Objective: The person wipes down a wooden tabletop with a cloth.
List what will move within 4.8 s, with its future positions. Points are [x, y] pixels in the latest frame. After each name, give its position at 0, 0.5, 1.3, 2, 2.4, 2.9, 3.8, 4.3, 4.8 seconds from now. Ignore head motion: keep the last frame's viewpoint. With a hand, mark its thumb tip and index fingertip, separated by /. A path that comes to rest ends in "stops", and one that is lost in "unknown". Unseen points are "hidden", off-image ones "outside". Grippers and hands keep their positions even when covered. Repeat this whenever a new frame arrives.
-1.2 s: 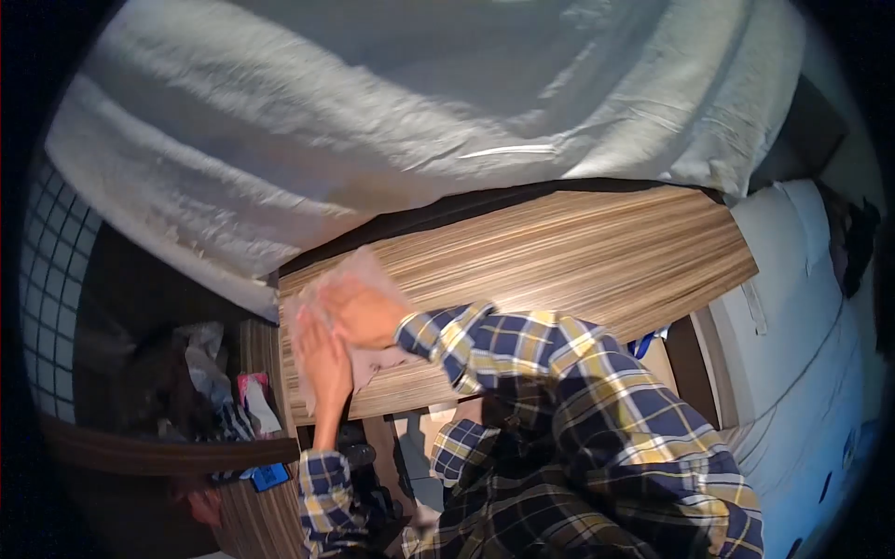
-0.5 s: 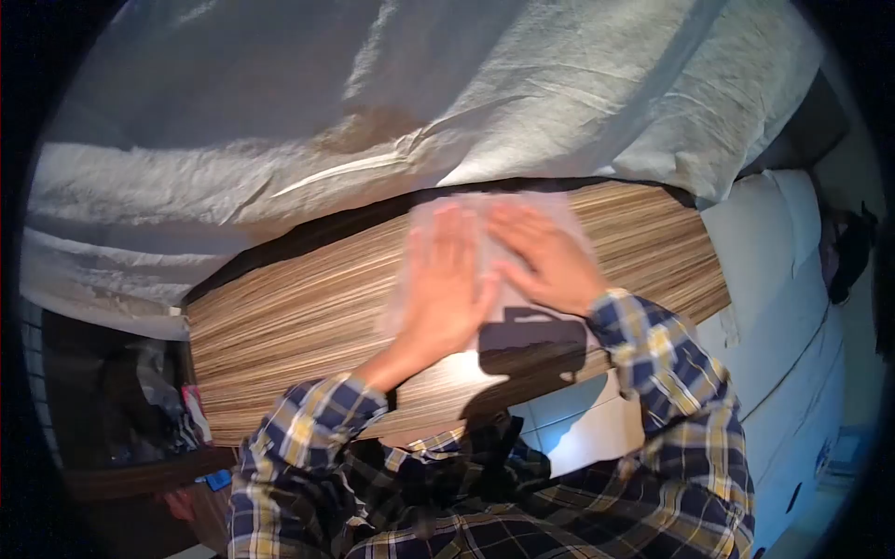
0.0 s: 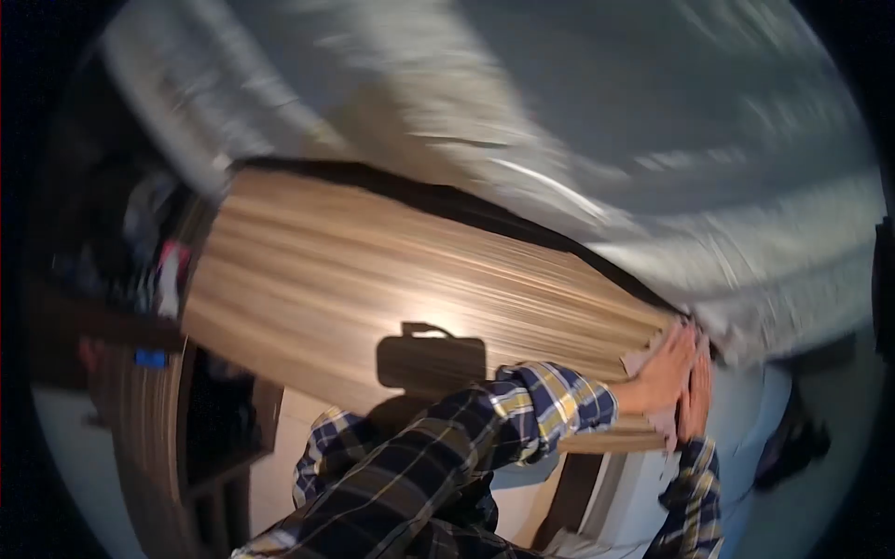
pink cleaning cloth: [674, 380] [476, 340] [207, 339] [442, 280] [450, 316] [286, 224] [420, 278] [667, 398] [638, 402]
left hand: [685, 391]/[696, 345] [494, 347]/[482, 277] [208, 340]/[204, 335] [432, 258]/[411, 234] [453, 304]/[445, 251] [287, 216]/[291, 193] [397, 274]/[396, 218] [669, 408]/[681, 373] [638, 429]/[655, 383]
right hand: [682, 388]/[696, 358] [461, 364]/[480, 303] [196, 344]/[181, 312] [448, 274]/[446, 237] [454, 323]/[461, 274] [266, 222]/[287, 195] [406, 301]/[417, 242] [681, 403]/[692, 377] [643, 417]/[669, 389]

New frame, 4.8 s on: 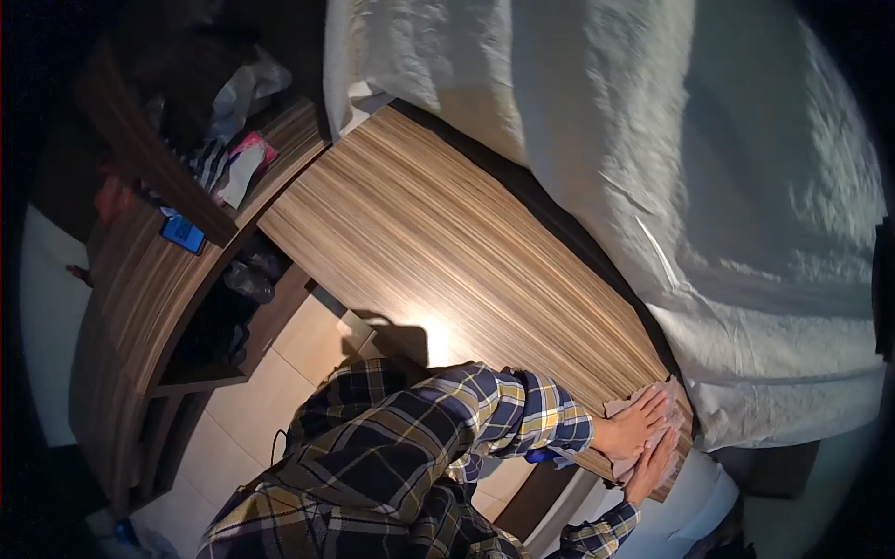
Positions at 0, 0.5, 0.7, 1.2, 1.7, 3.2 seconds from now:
pink cleaning cloth: [647, 430] [565, 300] [461, 223] [337, 210] [558, 283] [375, 139]
left hand: [643, 451]/[665, 418] [570, 307]/[574, 271] [463, 221]/[463, 180] [335, 201]/[318, 156] [569, 284]/[545, 267] [366, 132]/[379, 104]
right hand: [649, 443]/[671, 428] [584, 305]/[604, 298] [473, 220]/[495, 201] [341, 199]/[339, 161] [580, 268]/[579, 259] [364, 131]/[373, 118]

